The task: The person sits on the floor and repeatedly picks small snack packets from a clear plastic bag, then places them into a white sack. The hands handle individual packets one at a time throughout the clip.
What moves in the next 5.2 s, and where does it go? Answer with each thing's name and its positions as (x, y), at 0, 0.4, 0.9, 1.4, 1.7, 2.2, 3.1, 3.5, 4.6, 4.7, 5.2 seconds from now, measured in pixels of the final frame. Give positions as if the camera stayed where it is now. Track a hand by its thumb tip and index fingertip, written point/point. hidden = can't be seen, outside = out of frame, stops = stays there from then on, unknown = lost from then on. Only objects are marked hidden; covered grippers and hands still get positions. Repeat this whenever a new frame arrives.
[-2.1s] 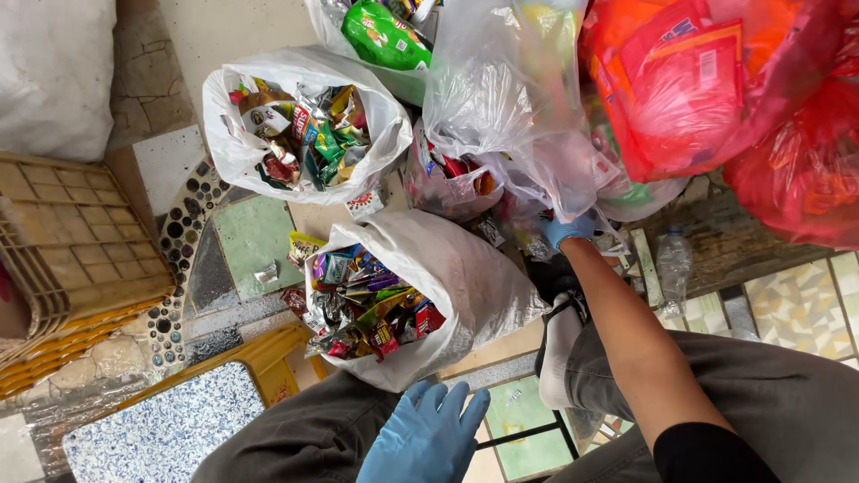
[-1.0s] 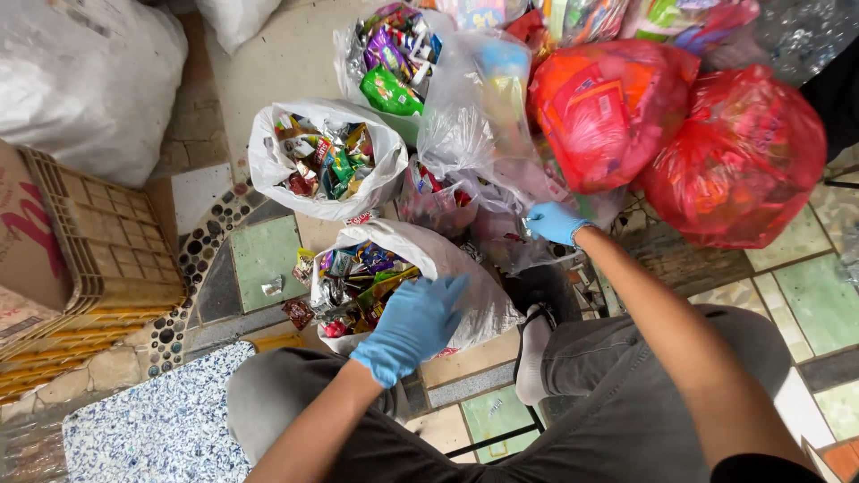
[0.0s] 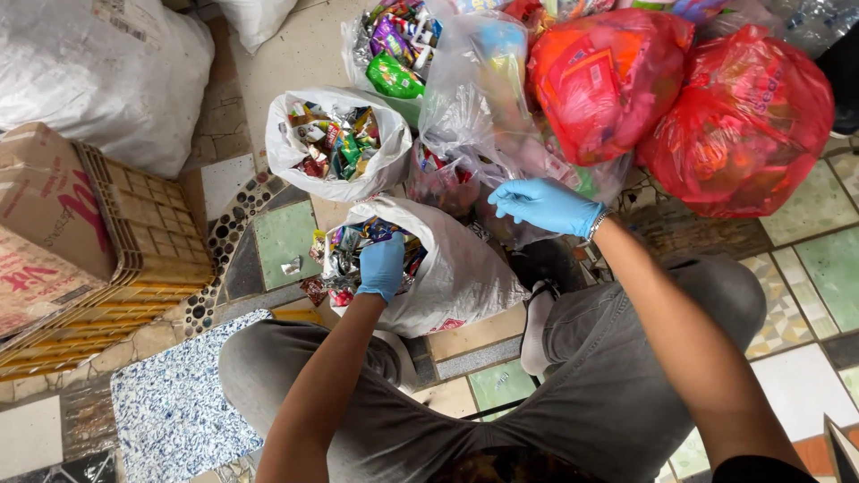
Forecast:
long yellow wrappers: hidden hidden hidden hidden hidden hidden (515, 217) (529, 203) (466, 223) (461, 220) (371, 252)
left hand: (400, 252)/(394, 246) (412, 272)/(410, 277) (412, 269)/(408, 270) (428, 294)/(433, 279) (435, 306)/(437, 283) (438, 310)/(438, 285) (441, 306)/(440, 286) (443, 275)/(441, 264) (463, 240)/(462, 179) (452, 232)/(452, 206) (370, 256)/(364, 250)
right hand: (502, 201)/(497, 206) (527, 185)/(522, 185) (533, 194)/(533, 197) (510, 232)/(528, 214) (515, 244)/(511, 243) (513, 246)/(511, 239) (535, 207)/(539, 208) (557, 187)/(557, 184) (485, 189)/(482, 180) (475, 195)/(470, 187) (515, 156)/(507, 152)

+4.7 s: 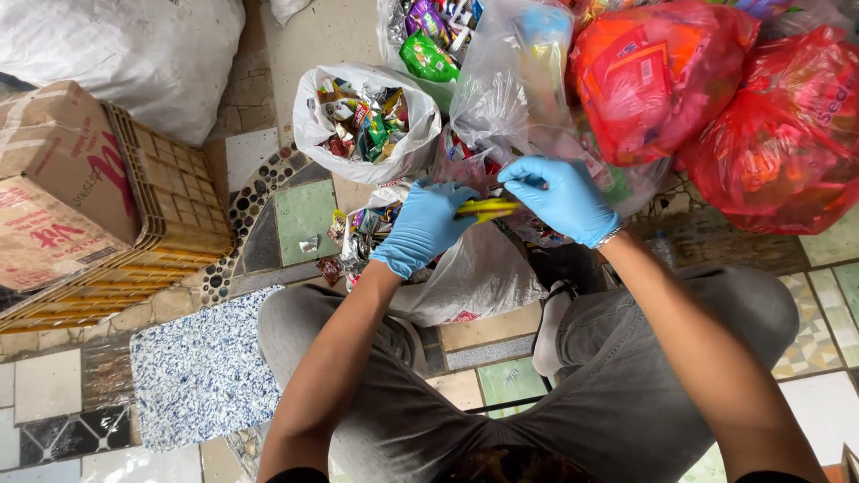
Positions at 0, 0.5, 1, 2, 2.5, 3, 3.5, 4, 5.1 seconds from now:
long yellow wrappers: (487, 208) (388, 234) (408, 233) stops
left hand: (475, 220)/(477, 193) (387, 238)/(381, 231) (441, 239)/(438, 245) (419, 265)/(424, 247) (435, 282)/(438, 261) (444, 289)/(448, 264) (439, 292)/(443, 264) (469, 253)/(472, 222) (437, 252)/(434, 258)
right hand: (504, 183)/(499, 174) (552, 145)/(544, 140) (584, 138)/(575, 132) (590, 162)/(595, 172) (555, 234)/(557, 239) (543, 232)/(538, 236) (552, 210)/(551, 211) (559, 187)/(557, 185) (566, 165)/(561, 160)

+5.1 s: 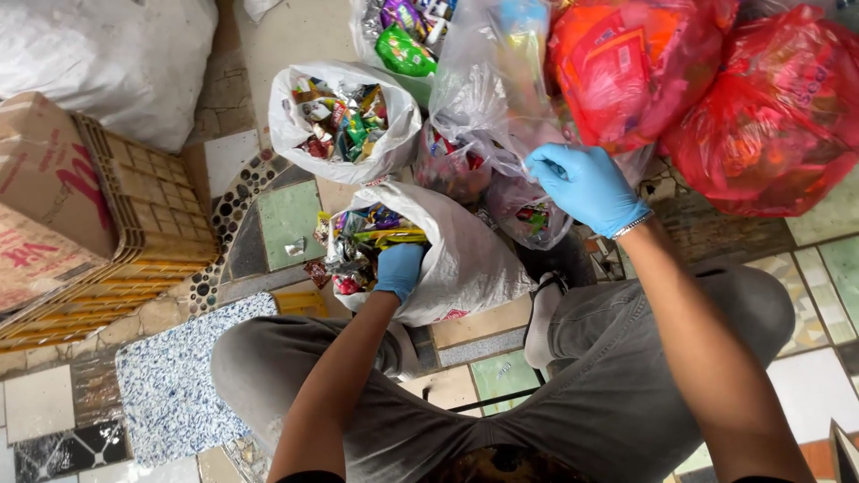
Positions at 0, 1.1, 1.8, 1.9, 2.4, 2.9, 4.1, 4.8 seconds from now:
green Desaku seasoning packet: (537, 220) (534, 227) (520, 210) (526, 201) (560, 195) (487, 189) hidden (414, 251)
left hand: (419, 253)/(416, 259) (398, 217)/(412, 195) (389, 203)/(388, 190) (399, 212)/(406, 196) (429, 215)/(435, 204) (468, 210)/(464, 193) (420, 257)/(419, 261) (403, 265)/(399, 261)
right hand: (537, 166)/(531, 160) (537, 227)/(537, 227) (533, 212)/(536, 216) (534, 208)/(539, 208) (569, 185)/(573, 180) (512, 192)/(505, 198) (529, 176)/(520, 186) (535, 178)/(532, 179)

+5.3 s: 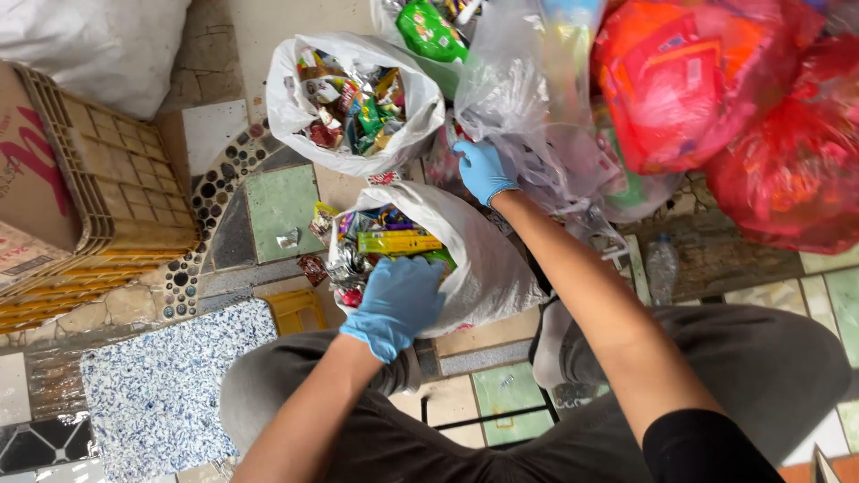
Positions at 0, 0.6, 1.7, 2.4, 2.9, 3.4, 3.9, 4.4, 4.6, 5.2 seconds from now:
narrow blue wrapper: hidden (475, 160) (418, 269) hidden hidden (420, 274) (420, 274) (420, 274) (420, 274) hidden
red snack packet: hidden hidden hidden hidden hidden hidden (470, 157) (464, 150) (467, 154) (515, 175)
left hand: (444, 294)/(434, 279) (444, 293)/(438, 275) (409, 266)/(408, 263) (441, 275)/(430, 280) (427, 289)/(418, 294) (432, 310)/(430, 313) (457, 349)/(462, 348) (461, 353)/(464, 343) (460, 344)/(463, 340) (476, 271)/(476, 251)
right hand: (461, 164)/(457, 157) (470, 164)/(470, 155) (550, 248)/(543, 246) (563, 234)/(573, 240) (564, 211)/(568, 218) (515, 150)/(510, 146) (477, 171)/(470, 164) (463, 176)/(466, 175) (467, 177)/(469, 176) (546, 181)/(545, 174)

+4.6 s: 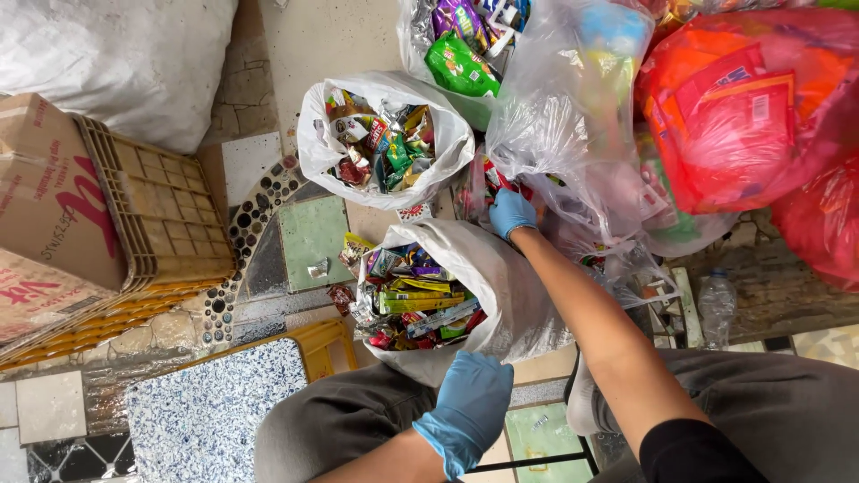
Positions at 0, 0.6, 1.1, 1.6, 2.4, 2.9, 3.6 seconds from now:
red snack packet: (499, 181) (552, 215) (522, 309) (430, 315) (443, 325) (454, 334) (437, 314)
left hand: (491, 394)/(495, 389) (510, 323)/(509, 301) (516, 300)/(517, 269) (427, 298)/(428, 291) (437, 308)/(436, 305) (450, 329)/(433, 318) (453, 367)/(457, 327)
right hand: (499, 205)/(501, 203) (587, 222)/(586, 214) (546, 304)/(546, 301) (612, 263)/(624, 269) (615, 251)/(625, 260) (605, 247)/(613, 249) (511, 197)/(498, 192)

